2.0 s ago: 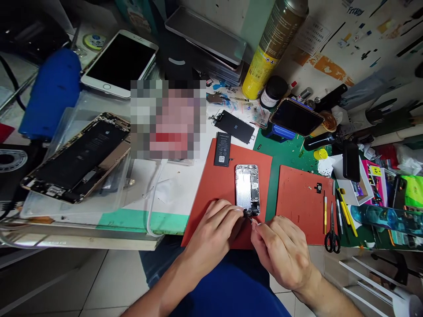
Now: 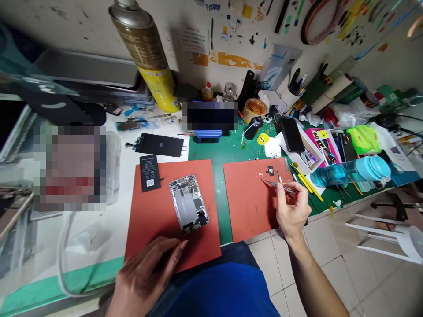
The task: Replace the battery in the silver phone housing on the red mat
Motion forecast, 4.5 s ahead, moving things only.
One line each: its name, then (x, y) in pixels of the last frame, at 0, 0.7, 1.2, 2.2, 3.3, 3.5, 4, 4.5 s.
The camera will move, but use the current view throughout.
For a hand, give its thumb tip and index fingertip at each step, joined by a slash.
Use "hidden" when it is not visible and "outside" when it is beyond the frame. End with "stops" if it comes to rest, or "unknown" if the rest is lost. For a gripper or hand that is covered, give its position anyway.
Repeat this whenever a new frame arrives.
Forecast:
precision screwdriver with red cap: (278, 186) (229, 236) (225, 237) (219, 238) (301, 228) (297, 227) (296, 229) (266, 219)
left hand: (178, 251)/(180, 246) (181, 255)/(190, 243) (179, 255)/(188, 253) (168, 260)/(186, 254) (254, 187)/(252, 184) (254, 189)/(254, 179) (248, 200)/(254, 194) (179, 259)/(185, 255)
right hand: (278, 187)/(286, 185) (225, 234)/(234, 229) (220, 236)/(229, 229) (219, 233)/(227, 230) (311, 223)/(317, 223) (308, 223)/(314, 223) (305, 223)/(311, 223) (268, 218)/(275, 209)

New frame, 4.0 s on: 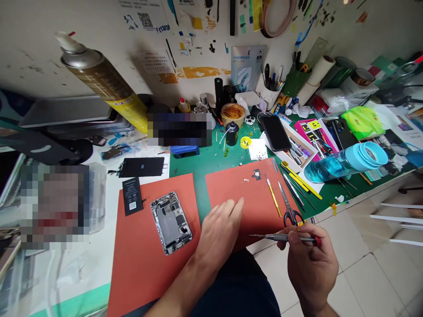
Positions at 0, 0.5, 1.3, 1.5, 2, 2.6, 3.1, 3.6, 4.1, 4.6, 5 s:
precision screwdriver with red cap: (286, 238) (250, 232) (231, 222) (240, 219) (239, 228) stops
tiny silver metal bracket: (246, 180) (246, 180) (246, 180) (246, 180) (246, 180) (247, 178) (246, 177) (212, 227) (201, 232) (191, 237) (182, 241)
left hand: (234, 210)/(241, 202) (159, 283)/(162, 280) (164, 259)/(177, 241) (163, 258)/(179, 243) (164, 261)/(170, 239) (163, 265)/(167, 243) (155, 270)/(169, 250) (161, 263)/(163, 250) (153, 269)/(164, 261) (157, 269)/(173, 254) (158, 268)/(175, 249)
right hand: (289, 232)/(298, 231) (250, 229)/(261, 218) (235, 217)/(241, 211) (240, 221)/(245, 220) (253, 192)/(248, 192) (250, 176)/(249, 180) (249, 177)/(249, 181) (220, 225)/(215, 228) (185, 244)/(176, 245) (186, 243)/(176, 244) (193, 240)/(181, 242)

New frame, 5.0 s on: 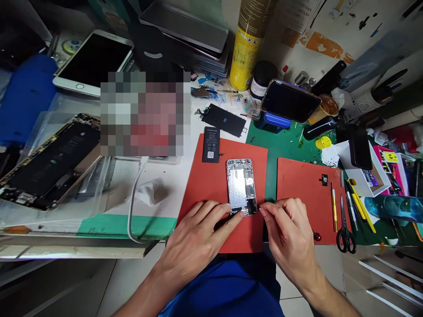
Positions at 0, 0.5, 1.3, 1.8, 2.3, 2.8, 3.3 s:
tiny silver metal bracket: (258, 208) (254, 209) (245, 212) stops
right hand: (269, 212)/(259, 208) (262, 212)/(256, 209) (254, 210)/(253, 214) stops

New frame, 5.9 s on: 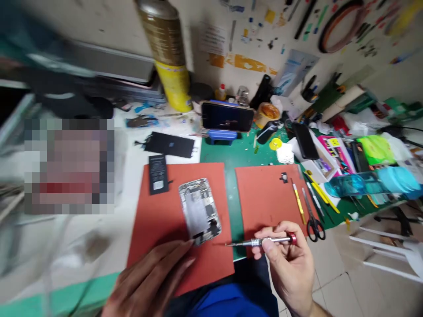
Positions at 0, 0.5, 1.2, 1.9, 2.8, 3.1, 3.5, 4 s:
precision screwdriver with red cap: (258, 242) (231, 255) (239, 261) (238, 255) (232, 246) (231, 245) (216, 249) (208, 246)
left hand: (169, 270)/(197, 250) (186, 273)/(191, 279) (188, 267)/(194, 272) (189, 267)/(194, 257) (181, 264)/(207, 242) (181, 263)/(206, 242) (180, 265)/(203, 246) (176, 264)/(202, 247)
right hand: (268, 240)/(277, 234) (230, 255)/(240, 244) (235, 268)/(244, 257) (237, 263)/(243, 248) (228, 249)/(222, 244) (224, 247)/(217, 243) (214, 254)/(205, 252) (213, 254)/(200, 251)

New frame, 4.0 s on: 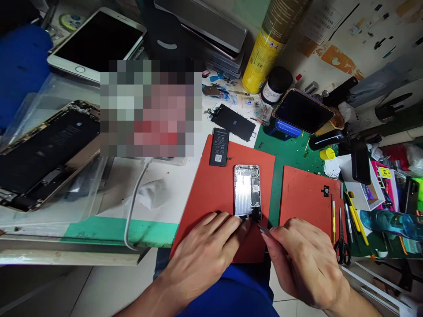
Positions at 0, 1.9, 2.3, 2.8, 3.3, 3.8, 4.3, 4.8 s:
precision screwdriver with red cap: (266, 231) (317, 232) (284, 238) (285, 243) (286, 255) (288, 246) (279, 245) (261, 235)
left hand: (231, 235)/(245, 227) (238, 248)/(237, 258) (245, 236)/(245, 236) (241, 235)/(244, 242) (243, 240)/(245, 242) (231, 243)/(247, 233) (229, 243)/(244, 232) (231, 243)/(241, 234)
right hand: (272, 240)/(266, 234) (317, 236)/(326, 229) (288, 244)/(294, 234) (287, 247)/(295, 238) (287, 262)/(292, 254) (287, 250)/(291, 248) (279, 247)/(276, 243) (266, 242)/(262, 238)

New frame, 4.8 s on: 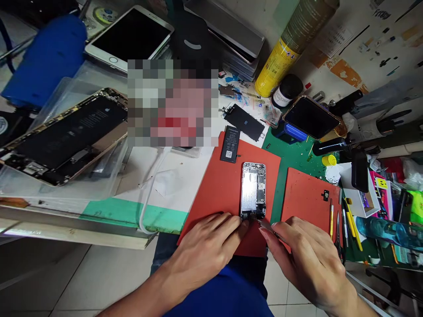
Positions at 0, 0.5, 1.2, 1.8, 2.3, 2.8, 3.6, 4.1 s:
precision screwdriver with red cap: (268, 227) (272, 229) (268, 228) (267, 226) (288, 236) (290, 232) (276, 226) (283, 232)
left hand: (237, 234)/(246, 227) (234, 232)/(244, 228) (235, 232)/(246, 224) (234, 232)/(247, 222) (234, 230)/(248, 221) (230, 228)/(251, 219) (233, 228)/(250, 218) (233, 229)/(248, 221)
right hand: (272, 234)/(268, 229) (271, 229)/(266, 227) (270, 232)/(266, 231) (268, 231)/(263, 231) (281, 228)/(279, 235) (284, 225)/(288, 232) (278, 229)/(278, 235) (279, 227)/(275, 231)

